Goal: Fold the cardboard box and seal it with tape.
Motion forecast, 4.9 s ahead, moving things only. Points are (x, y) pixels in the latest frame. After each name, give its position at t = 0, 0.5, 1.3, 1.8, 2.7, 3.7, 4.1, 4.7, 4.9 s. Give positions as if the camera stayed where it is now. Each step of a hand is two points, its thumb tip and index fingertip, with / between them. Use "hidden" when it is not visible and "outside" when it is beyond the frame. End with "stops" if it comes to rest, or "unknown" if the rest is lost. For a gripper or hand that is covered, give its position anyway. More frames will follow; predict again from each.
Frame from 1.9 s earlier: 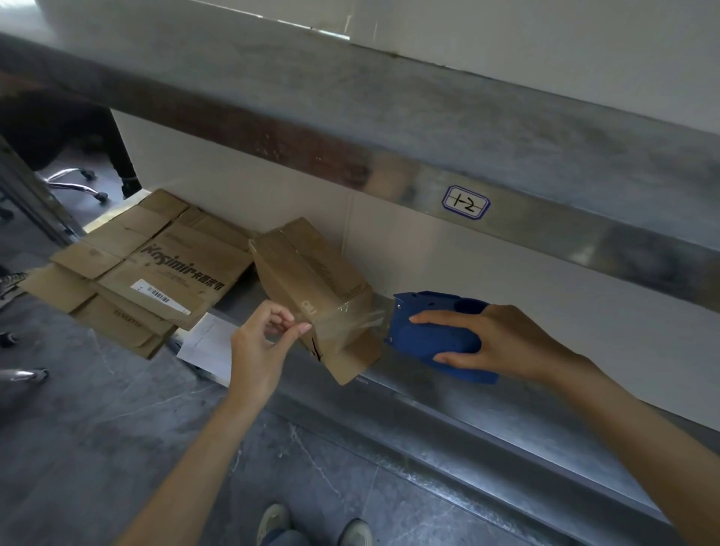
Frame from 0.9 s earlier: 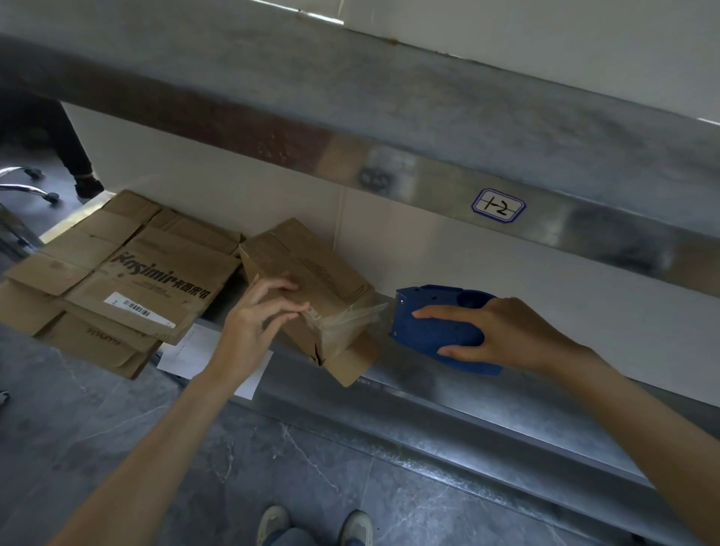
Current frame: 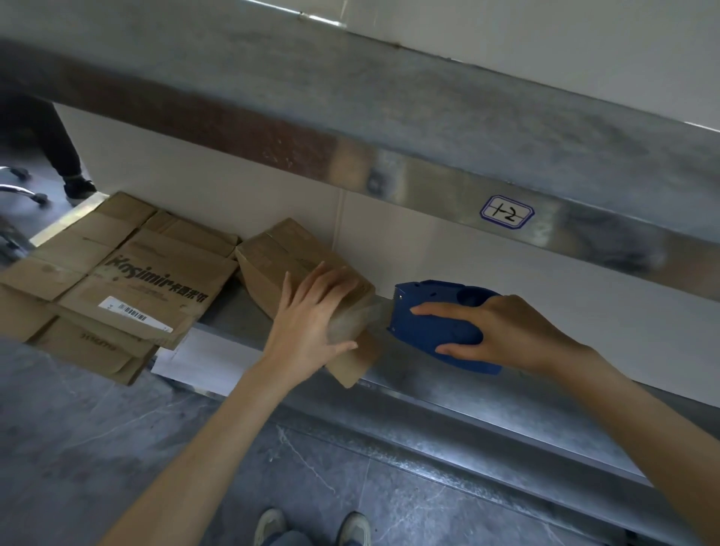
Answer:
small brown cardboard box: (308, 293) (300, 306) stops
blue tape dispenser: (442, 324) (422, 329) (429, 311) (405, 310) (417, 323) (430, 324) stops
left hand: (354, 349)/(352, 283) (316, 357)/(332, 300) (312, 359)/(327, 302) (314, 356)/(328, 301) (311, 358)/(323, 299) (321, 339)/(311, 304) (308, 348)/(301, 293) (289, 336)/(291, 297) (295, 337)/(294, 296)
right hand: (437, 343)/(418, 301) (421, 355)/(390, 320) (432, 329)/(402, 295) (396, 334)/(368, 303) (402, 334)/(410, 286) (326, 336)/(325, 300) (341, 326)/(325, 295) (334, 312)/(326, 297) (337, 316)/(327, 298)

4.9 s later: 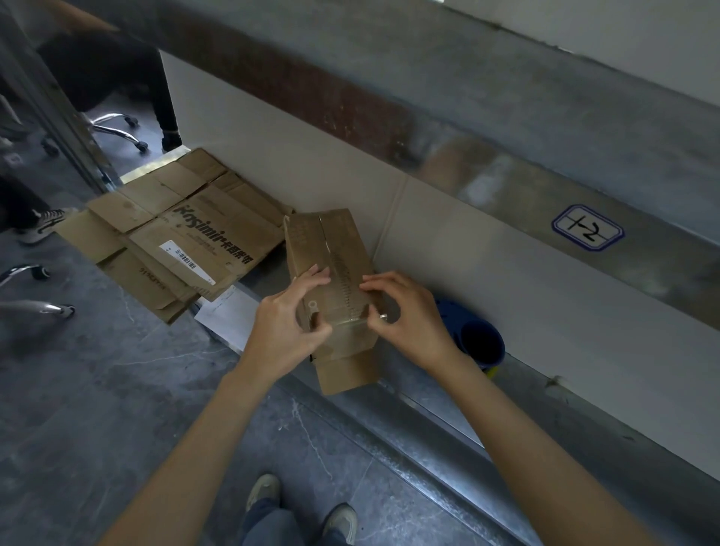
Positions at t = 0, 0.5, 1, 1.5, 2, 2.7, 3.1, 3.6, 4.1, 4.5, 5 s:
small brown cardboard box: (333, 292) (334, 292) (333, 292) (334, 293) (335, 293) (343, 287) (340, 284) (323, 283) stops
left hand: (322, 318)/(331, 277) (310, 323)/(332, 271) (317, 317)/(332, 275) (326, 312)/(331, 274) (340, 335)/(330, 269) (349, 336)/(348, 271) (313, 284)/(319, 225) (307, 301)/(306, 243) (319, 278)/(327, 240) stops
right hand: (368, 308)/(363, 287) (380, 314)/(363, 285) (377, 297)/(366, 283) (368, 300)/(365, 281) (365, 330)/(362, 283) (396, 307)/(393, 272) (396, 318)/(393, 283) (359, 285)/(385, 273) (349, 280)/(378, 271) (346, 279)/(373, 266) (351, 280)/(372, 268)

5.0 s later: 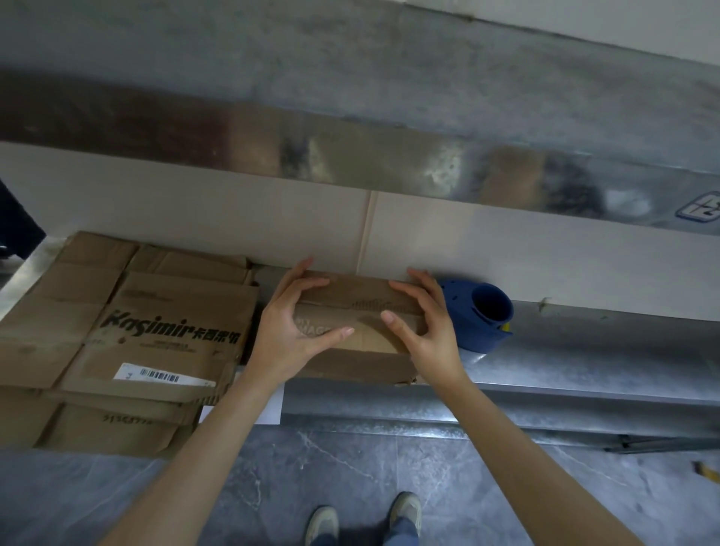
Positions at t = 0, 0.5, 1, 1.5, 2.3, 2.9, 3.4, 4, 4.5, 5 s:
small brown cardboard box: (356, 324) (352, 327) (353, 329) (356, 331) (356, 315) (349, 336) (348, 344) (352, 337) (357, 338) (355, 333)
left hand: (350, 330)/(332, 283) (349, 331)/(335, 286) (320, 356)/(316, 290) (318, 360)/(306, 298) (297, 368)/(278, 326) (293, 372)/(267, 328) (293, 346)/(265, 316) (301, 356)/(276, 311) (313, 389)/(281, 306) (320, 376)/(281, 293)
right hand: (383, 311)/(387, 287) (384, 313)/(385, 286) (381, 362)/(389, 286) (388, 366)/(411, 310) (416, 361)/(427, 330) (411, 376)/(432, 330) (415, 351)/(431, 328) (434, 317)/(443, 302) (428, 295)/(440, 286) (398, 322)/(428, 279)

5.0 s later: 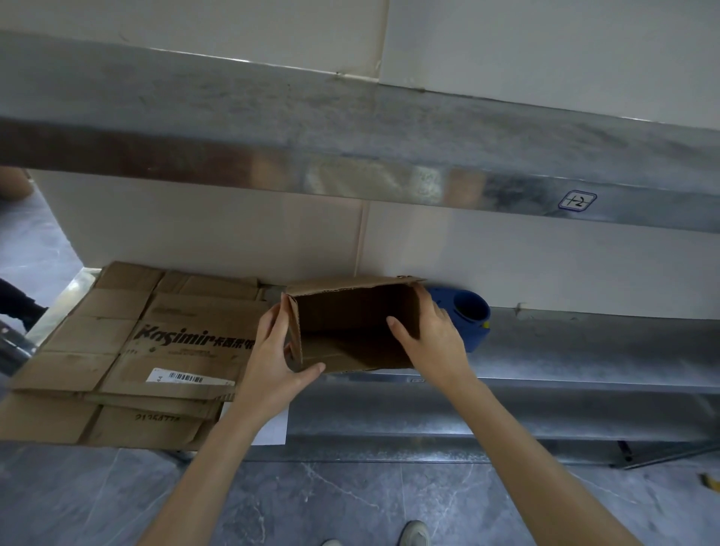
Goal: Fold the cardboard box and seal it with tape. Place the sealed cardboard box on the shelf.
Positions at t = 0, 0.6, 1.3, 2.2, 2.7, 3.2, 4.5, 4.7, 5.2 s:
small brown cardboard box: (354, 326) (354, 325) (351, 319) (349, 310) (471, 284) outside outside outside outside
left hand: (327, 365)/(292, 297) (330, 367)/(292, 293) (329, 350)/(292, 289) (318, 326)/(295, 271) (411, 297)/(391, 233) (619, 323)/(619, 262) outside outside outside
right hand: (389, 315)/(411, 281) (384, 323)/(412, 274) (389, 325)/(411, 278) (395, 325)/(406, 285) (497, 304)/(514, 268) (718, 337)/outside outside outside outside

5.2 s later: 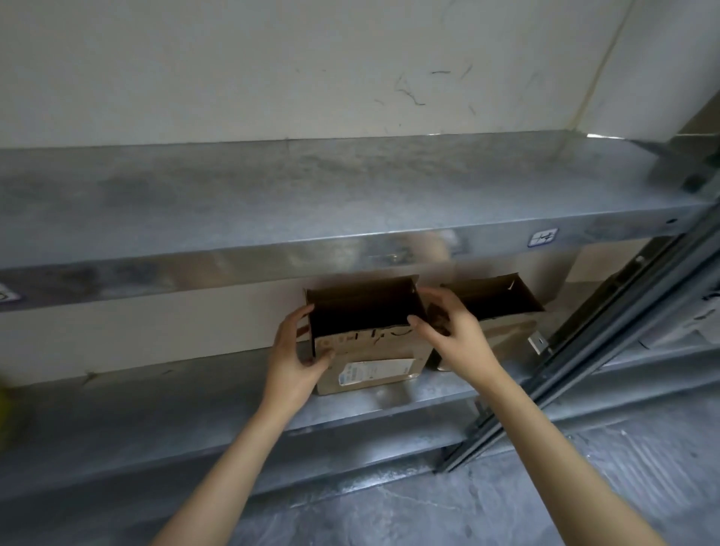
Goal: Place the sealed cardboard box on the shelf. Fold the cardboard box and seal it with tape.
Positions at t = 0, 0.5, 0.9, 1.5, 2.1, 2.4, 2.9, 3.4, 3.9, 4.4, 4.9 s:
small brown cardboard box: (368, 335) (395, 337) (385, 348) (343, 371) hidden hidden hidden hidden hidden hidden hidden
left hand: (334, 352)/(314, 309) (360, 345)/(340, 302) (301, 342)/(285, 292) outside outside outside outside outside outside outside outside
right hand: (410, 319)/(416, 291) (442, 313)/(442, 285) (383, 303)/(384, 279) (113, 356)/(127, 304) outside outside outside outside outside outside outside

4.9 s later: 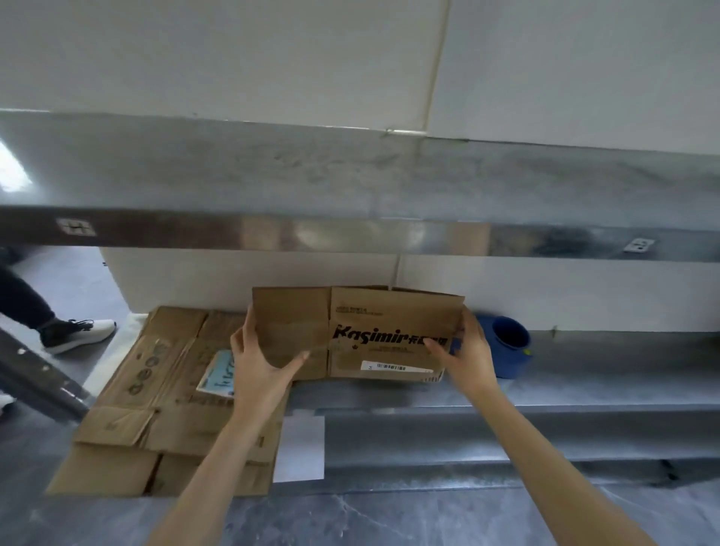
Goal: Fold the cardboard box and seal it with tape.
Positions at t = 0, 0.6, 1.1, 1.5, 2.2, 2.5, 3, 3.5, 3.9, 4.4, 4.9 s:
Kasimir cardboard box: (358, 333) (397, 333) (392, 330) (390, 337) (397, 341) (401, 344) (405, 344) (405, 346) (406, 351) (387, 350) (397, 349)
left hand: (311, 356)/(256, 305) (355, 350)/(304, 312) (352, 341)/(311, 286) (371, 365)/(326, 290) (368, 366)/(342, 317) (370, 365)/(346, 316) (381, 376)/(375, 332) (369, 351)/(345, 306) (369, 350)/(351, 298) (350, 352)/(344, 321) (359, 349)/(352, 318)
right hand: (418, 340)/(453, 310) (462, 345)/(492, 304) (456, 338)/(472, 298) (443, 346)/(459, 302) (446, 349)/(454, 323) (454, 354)/(464, 342) (450, 357)/(453, 343) (451, 344)/(472, 294) (446, 343)/(459, 284) (434, 342)/(433, 314) (442, 341)/(442, 314)

